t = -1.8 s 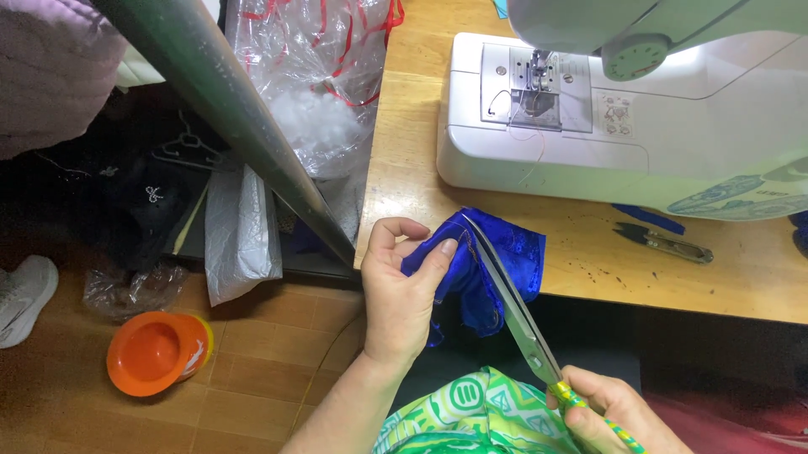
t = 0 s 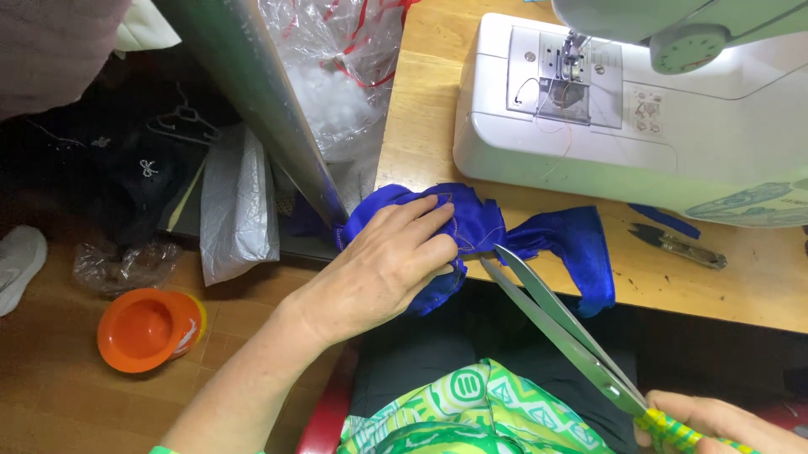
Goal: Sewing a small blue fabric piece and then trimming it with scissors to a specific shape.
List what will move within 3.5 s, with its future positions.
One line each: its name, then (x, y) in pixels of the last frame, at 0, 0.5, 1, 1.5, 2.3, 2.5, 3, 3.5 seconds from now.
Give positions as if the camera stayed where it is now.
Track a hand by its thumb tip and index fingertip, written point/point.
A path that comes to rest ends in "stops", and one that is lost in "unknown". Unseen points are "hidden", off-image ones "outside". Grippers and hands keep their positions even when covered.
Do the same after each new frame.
large scissors with green-yellow handles: (603, 376) (576, 353) (583, 357) (587, 358) (593, 351) (595, 349) (614, 349) (581, 356)
stitched blue fabric piece: (429, 240) (417, 236) (415, 235) (413, 234) (413, 234) (411, 233) (413, 234) (425, 239)
left hand: (450, 263)/(440, 257) (442, 268)/(435, 261) (441, 267)/(433, 262) (441, 267)/(432, 262) (441, 268)/(428, 263) (440, 268)/(429, 264) (439, 270)/(432, 263) (454, 276)/(441, 274)
right hand: (689, 449)/(652, 399) (625, 405)/(598, 415) (630, 413)/(604, 432) (628, 420)/(638, 430) (638, 406)/(626, 418) (637, 402)/(649, 410) (665, 399)/(665, 407) (638, 411)/(602, 395)

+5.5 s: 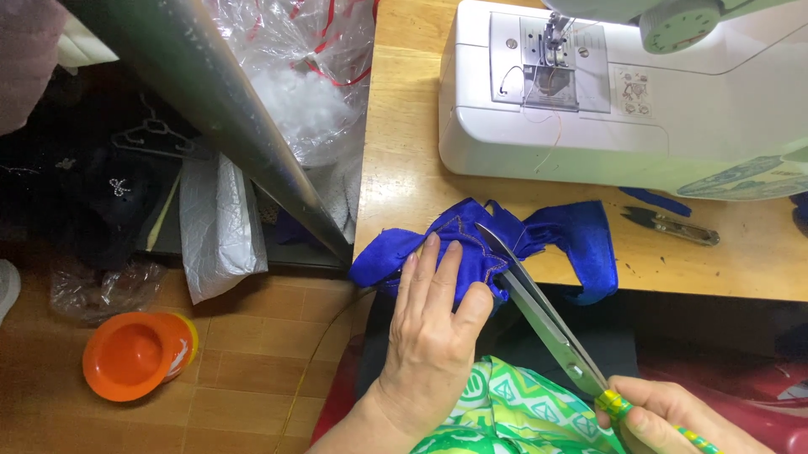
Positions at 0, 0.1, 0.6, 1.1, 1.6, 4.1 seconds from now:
large scissors with green-yellow handles: (576, 363) (580, 364) (589, 357) (600, 350) (619, 343) (559, 351)
stitched blue fabric piece: (442, 255) (442, 255) (442, 258) (441, 257) (440, 259) (475, 272)
left hand: (470, 289)/(473, 299) (468, 291)/(473, 300) (456, 296)/(464, 300) (455, 299)/(457, 303) (444, 298)/(454, 302) (505, 305)/(509, 313)
right hand: (629, 413)/(594, 412) (627, 411)/(587, 417) (632, 404)/(619, 429) (646, 392)/(649, 422) (668, 387)/(670, 410) (600, 409)/(574, 386)

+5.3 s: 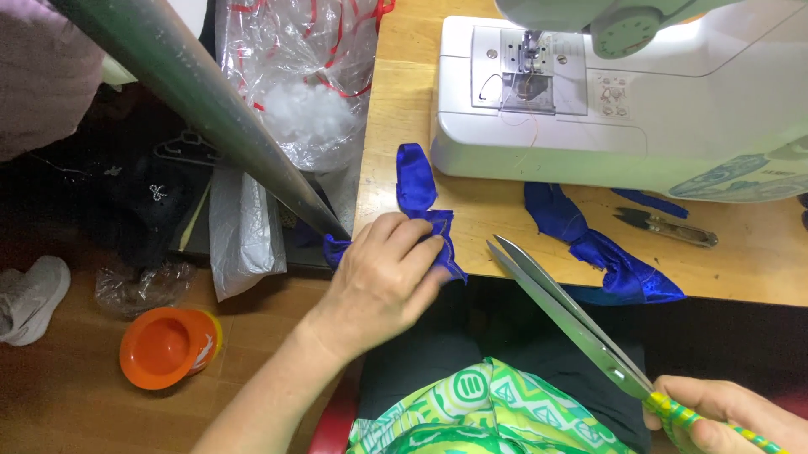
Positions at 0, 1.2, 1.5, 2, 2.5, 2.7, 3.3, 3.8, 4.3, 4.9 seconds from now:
large scissors with green-yellow handles: (617, 368) (586, 333) (574, 318) (572, 320) (575, 313) (574, 316) (573, 315) (580, 312) (578, 304) (584, 300)
stitched blue fabric piece: (410, 243) (386, 249) (386, 255) stops
left hand: (444, 271)/(437, 241) (398, 257)/(402, 252) (391, 267)/(405, 266) (389, 266)/(402, 264) (386, 269)/(399, 267) (385, 266)/(398, 265) (386, 267)/(400, 266) (389, 269)/(396, 268) (390, 270)/(394, 269) (380, 271)/(391, 270)
right hand: (690, 428)/(653, 408) (663, 367)/(619, 361) (642, 349)/(621, 366) (639, 355)/(620, 367) (637, 352)/(626, 357) (639, 362)/(621, 359) (621, 355)/(629, 359) (628, 355)/(639, 355) (631, 349)/(633, 340) (630, 347)/(650, 332)

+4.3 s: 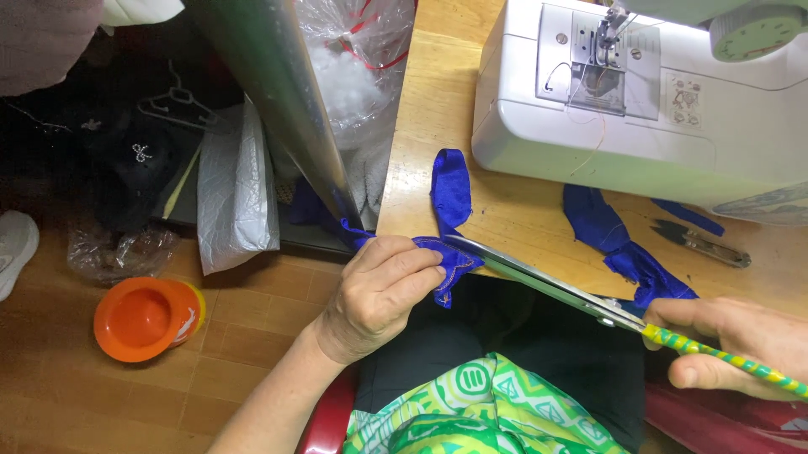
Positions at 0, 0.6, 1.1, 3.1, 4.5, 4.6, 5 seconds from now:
large scissors with green-yellow handles: (610, 315) (614, 310) (609, 307) hidden (640, 388) (637, 392) (627, 392)
stitched blue fabric piece: (427, 256) (424, 258) (425, 258) (538, 269) (495, 239) (482, 235) (478, 224)
left hand: (434, 272)/(439, 272) (423, 272)/(436, 273) (423, 271)/(437, 275) (518, 316)/(559, 320) (534, 279)/(516, 277) (523, 327)/(526, 288) (519, 274)/(531, 272)
right hand: (669, 369)/(663, 356) (663, 364)/(681, 349) (658, 362)/(671, 345) unknown

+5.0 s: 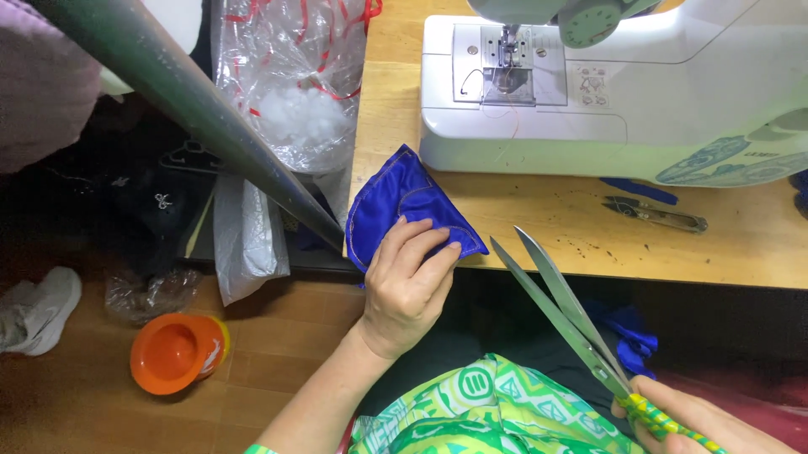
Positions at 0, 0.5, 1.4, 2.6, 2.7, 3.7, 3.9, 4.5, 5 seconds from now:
large scissors with green-yellow handles: (602, 366) (556, 354) (538, 344) (577, 362) (583, 363) (576, 348) (575, 348) (575, 337) (577, 328)
left hand: (449, 252)/(455, 247) (449, 239)/(457, 241) (452, 246)/(455, 247) (464, 252)/(462, 250) (465, 256)/(462, 254) (455, 261)/(456, 259) (450, 262)/(451, 260) (437, 273)/(437, 268) (437, 274)/(436, 268)
right hand: (669, 440)/(642, 379) (601, 414)/(594, 365) (534, 393)/(534, 352) (623, 432)/(603, 374) (640, 433)/(623, 381) (621, 402)/(591, 377) (609, 396)/(596, 418) (627, 385)/(624, 401) (624, 366)/(618, 391)

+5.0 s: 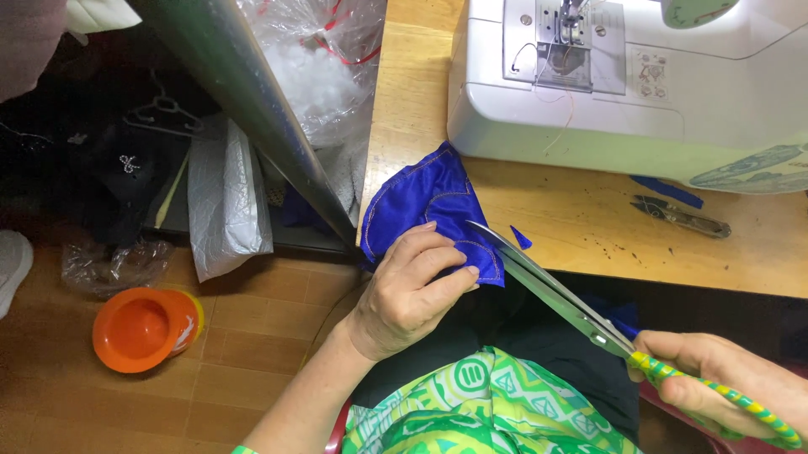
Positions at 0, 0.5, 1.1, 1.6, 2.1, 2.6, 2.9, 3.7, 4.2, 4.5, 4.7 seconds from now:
large scissors with green-yellow handles: (602, 334) (608, 331) (618, 325) (611, 315) (615, 308) (614, 304) (611, 310) (580, 337) (585, 347) stops
stitched blue fabric piece: (427, 214) (433, 212) (426, 214) (421, 222) (420, 223) (419, 224) (417, 223) (427, 224) (448, 223) stops
left hand: (473, 277)/(474, 272) (426, 257)/(436, 253) (423, 257)/(432, 252) (442, 258)/(450, 262) (431, 261)/(442, 265) (428, 263)/(440, 267) (428, 263)/(439, 267) (444, 265)/(456, 271) (432, 249)/(439, 244) (429, 245)/(438, 244) (443, 253)/(439, 248)
right hand: (659, 380)/(640, 400) (664, 379)/(630, 386) (666, 378)/(681, 377) (675, 365)/(673, 364) (669, 356)/(678, 347) (673, 355)/(672, 342) (663, 359)/(679, 352) (629, 376)/(618, 405) (648, 396)/(619, 361) (637, 395)/(615, 371) (636, 397)/(614, 376)

